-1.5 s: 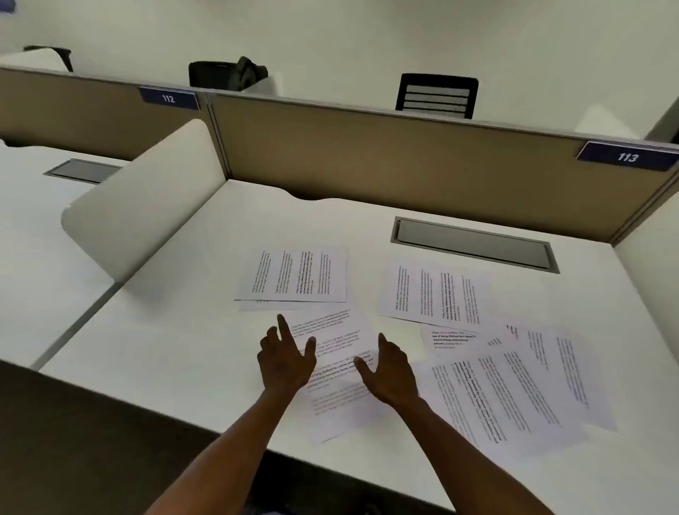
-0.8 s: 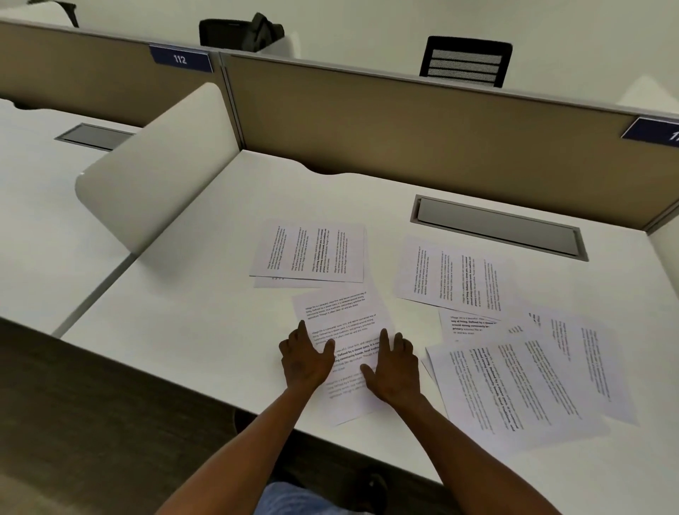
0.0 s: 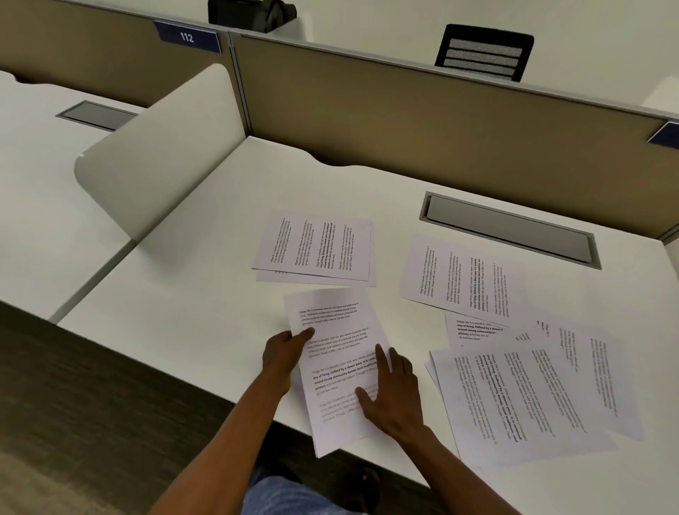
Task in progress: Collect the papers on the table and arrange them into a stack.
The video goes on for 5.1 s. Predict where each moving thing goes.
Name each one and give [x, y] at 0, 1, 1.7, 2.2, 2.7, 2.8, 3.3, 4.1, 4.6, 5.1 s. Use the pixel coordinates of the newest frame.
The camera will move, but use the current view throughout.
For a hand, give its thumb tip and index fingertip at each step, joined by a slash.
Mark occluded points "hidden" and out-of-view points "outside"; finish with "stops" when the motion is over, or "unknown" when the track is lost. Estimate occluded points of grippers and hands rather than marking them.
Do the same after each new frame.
printed paper sheets: [339, 364] [369, 380] [358, 388] [369, 382] [371, 386] [372, 386] [335, 455] [335, 455] [335, 455] [346, 455]
printed paper sheets: [518, 398] [517, 384] [512, 397] [490, 397] [489, 397] [494, 398] [526, 379] [378, 371] [371, 381] [370, 371]
left hand: [314, 330]/[311, 336] [329, 367]/[330, 328] [317, 377]/[316, 340] [326, 368]/[330, 333] [327, 372]/[330, 338] [328, 371]/[331, 337] [335, 361]/[312, 322] [345, 373]/[335, 336] [330, 385]/[326, 352] [332, 365]/[326, 337]
right hand: [355, 385]/[381, 344] [437, 384]/[455, 363] [421, 405]/[426, 382] [538, 376]/[590, 355] [535, 387]/[576, 359] [540, 385]/[571, 363] [600, 369]/[596, 351] [392, 316]/[386, 295] [419, 348]/[439, 335] [395, 375]/[414, 355]

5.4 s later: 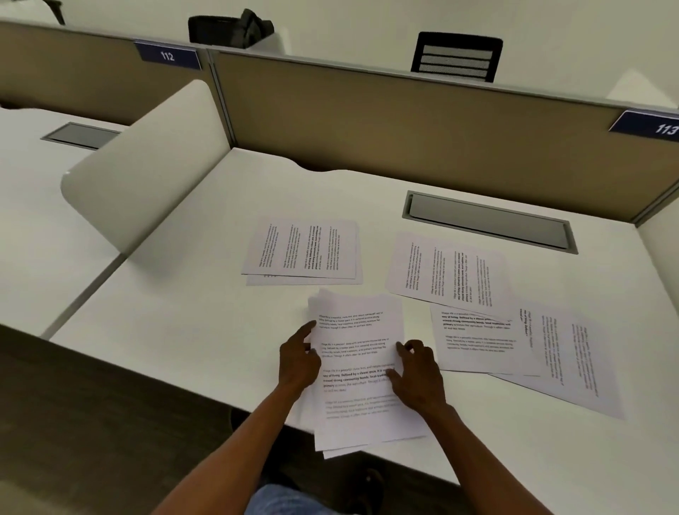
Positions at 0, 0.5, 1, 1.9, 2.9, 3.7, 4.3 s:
printed paper sheets: [362, 367] [360, 365] [356, 363] [351, 361] [355, 353] [356, 345] [353, 351]
left hand: [312, 352]/[314, 322] [328, 349]/[307, 327] [323, 365]/[305, 350] [329, 356]/[307, 342] [329, 370]/[305, 352] [301, 320]/[287, 303] [275, 282]/[276, 264]
right hand: [387, 367]/[400, 341] [381, 361]/[405, 339] [376, 356]/[396, 338] [365, 446]/[372, 358] [353, 423]/[371, 360] [358, 401]/[382, 354] [359, 394]/[382, 351]

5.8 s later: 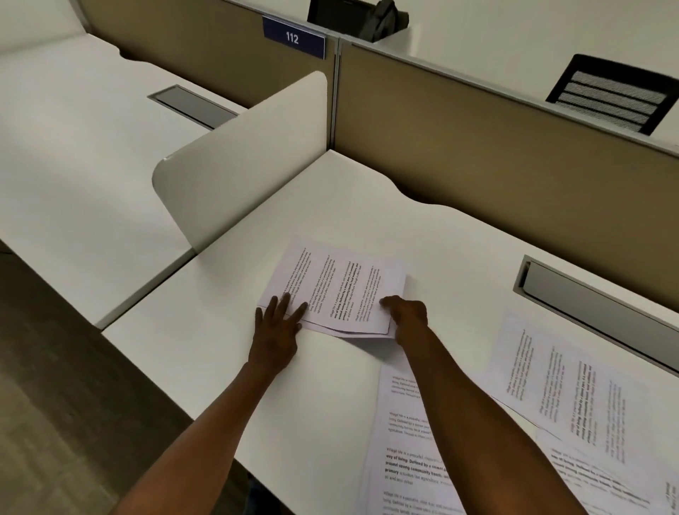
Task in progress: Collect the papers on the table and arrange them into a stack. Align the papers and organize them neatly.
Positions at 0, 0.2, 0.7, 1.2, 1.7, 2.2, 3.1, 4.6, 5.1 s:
printed paper sheets: [334, 287] [343, 283] [423, 405] [470, 493] [514, 418] [429, 443] hidden hidden hidden
printed paper sheets: [334, 332] [343, 322] [378, 400] outside [344, 485] outside outside stops
printed paper sheets: [568, 390] [568, 390] [568, 390] [568, 390] [568, 390] [568, 390] [568, 390] [583, 396] outside
left hand: [294, 328]/[302, 305] [298, 325]/[290, 292] [392, 403]/[376, 358] [433, 486]/[429, 462] [282, 383]/[290, 374] [341, 389]/[365, 372] [386, 446]/[364, 407] [393, 477]/[362, 404] [458, 469]/[435, 427]
right hand: [379, 302]/[386, 307] [386, 304]/[389, 291] [483, 482]/[493, 450] outside [562, 501]/[575, 473] [475, 483]/[500, 456] [628, 507]/[663, 507] [649, 467]/[653, 453] outside

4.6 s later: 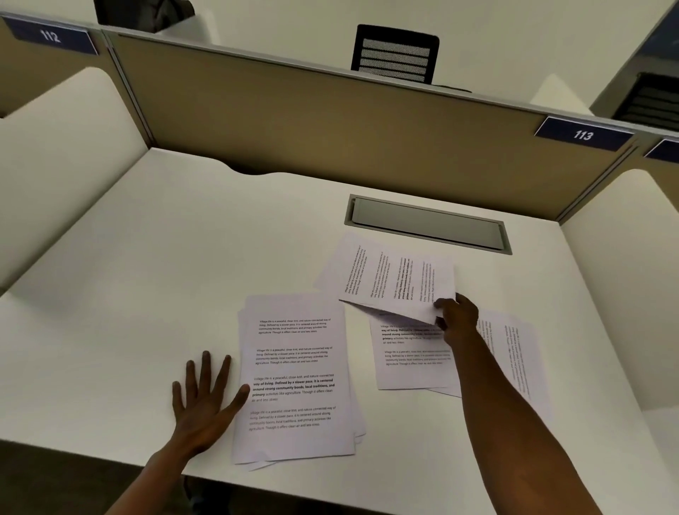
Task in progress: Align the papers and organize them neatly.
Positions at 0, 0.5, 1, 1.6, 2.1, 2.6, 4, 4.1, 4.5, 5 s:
printed paper sheets: [390, 278] [434, 273] [319, 362] [291, 412] [276, 389] [279, 391] [256, 421] [256, 421] [256, 421] hidden
printed paper sheets: [412, 350] [412, 350] [412, 350] [412, 350] [412, 350] [412, 350] [347, 358] [332, 368] [316, 379] [287, 384]
left hand: [244, 392]/[220, 355] [278, 357]/[266, 339] [281, 318]/[267, 303] [256, 363]/[238, 349] [259, 375]/[252, 349] [258, 389]/[239, 348] [318, 346]/[319, 340] [323, 358]/[320, 345] [298, 391]/[297, 361] [269, 386]/[255, 366]
right hand: [434, 306]/[437, 297] [442, 287]/[448, 267] [324, 411]/[352, 356] [351, 383]/[346, 379] [338, 387]/[338, 350] [336, 388]/[346, 358] [333, 392]/[342, 374] [314, 411]/[321, 390] [357, 387]/[380, 372] [344, 386]/[346, 372]

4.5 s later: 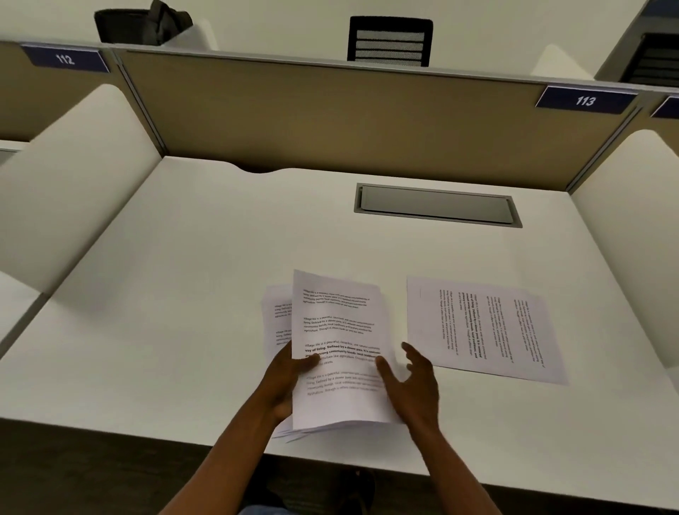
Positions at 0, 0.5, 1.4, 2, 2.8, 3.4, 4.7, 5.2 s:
printed paper sheets: [342, 350] [315, 357] [323, 351] [323, 351] [323, 351] [323, 351] [323, 351] hidden
printed paper sheets: [484, 328] [484, 328] [489, 329] [491, 332] [481, 351] [529, 368] [412, 354] [351, 363]
left hand: [325, 364]/[321, 339] [297, 364]/[282, 347] [308, 354]/[293, 328] [358, 356]/[343, 336] [379, 383]/[376, 352] [411, 369]/[394, 358] [326, 359]/[315, 343] [274, 372]/[275, 368]
right hand: [380, 357]/[401, 344] [367, 359]/[368, 347] [407, 359]/[421, 342] [428, 375]/[422, 359] [454, 384]/[453, 388] [485, 405]/[497, 388] [412, 360]/[420, 334] [387, 343]/[389, 325]

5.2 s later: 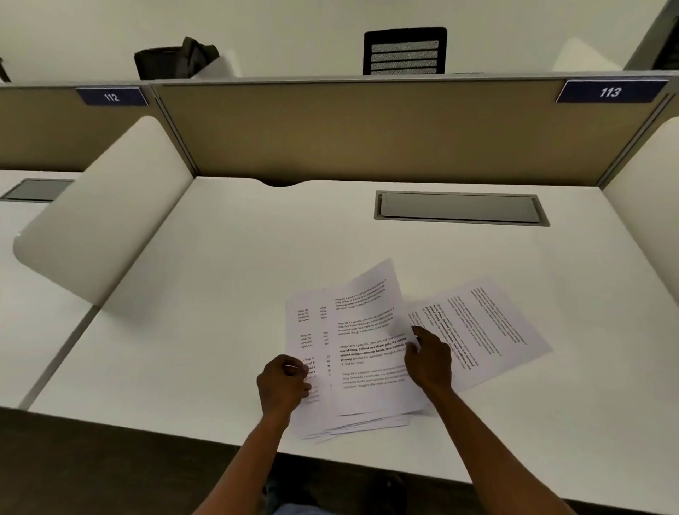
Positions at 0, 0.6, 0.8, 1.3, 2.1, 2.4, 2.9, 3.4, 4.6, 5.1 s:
printed paper sheets: [364, 348] [344, 349] [352, 339] [353, 367] [360, 366] [360, 366] [360, 366] [360, 366] hidden hidden
printed paper sheet: [473, 332] [473, 332] [473, 332] [473, 332] [479, 345] [496, 349] [417, 376] [349, 363] [329, 358] [337, 355]
left hand: [300, 375]/[301, 371] [309, 371]/[300, 362] [312, 357]/[304, 353] [297, 373]/[289, 352] [320, 375]/[306, 357] [338, 366]/[326, 348] [335, 333]/[364, 350] [324, 374]/[325, 352] [322, 371]/[296, 351] [320, 368]/[291, 347]
right hand: [410, 345]/[411, 328] [405, 344]/[404, 332] [402, 337]/[408, 324] [407, 348]/[418, 333] [423, 384]/[427, 361] [449, 364]/[446, 353] [398, 412]/[387, 396] [388, 366]/[398, 354] [364, 363]/[392, 339] [367, 339]/[388, 346]

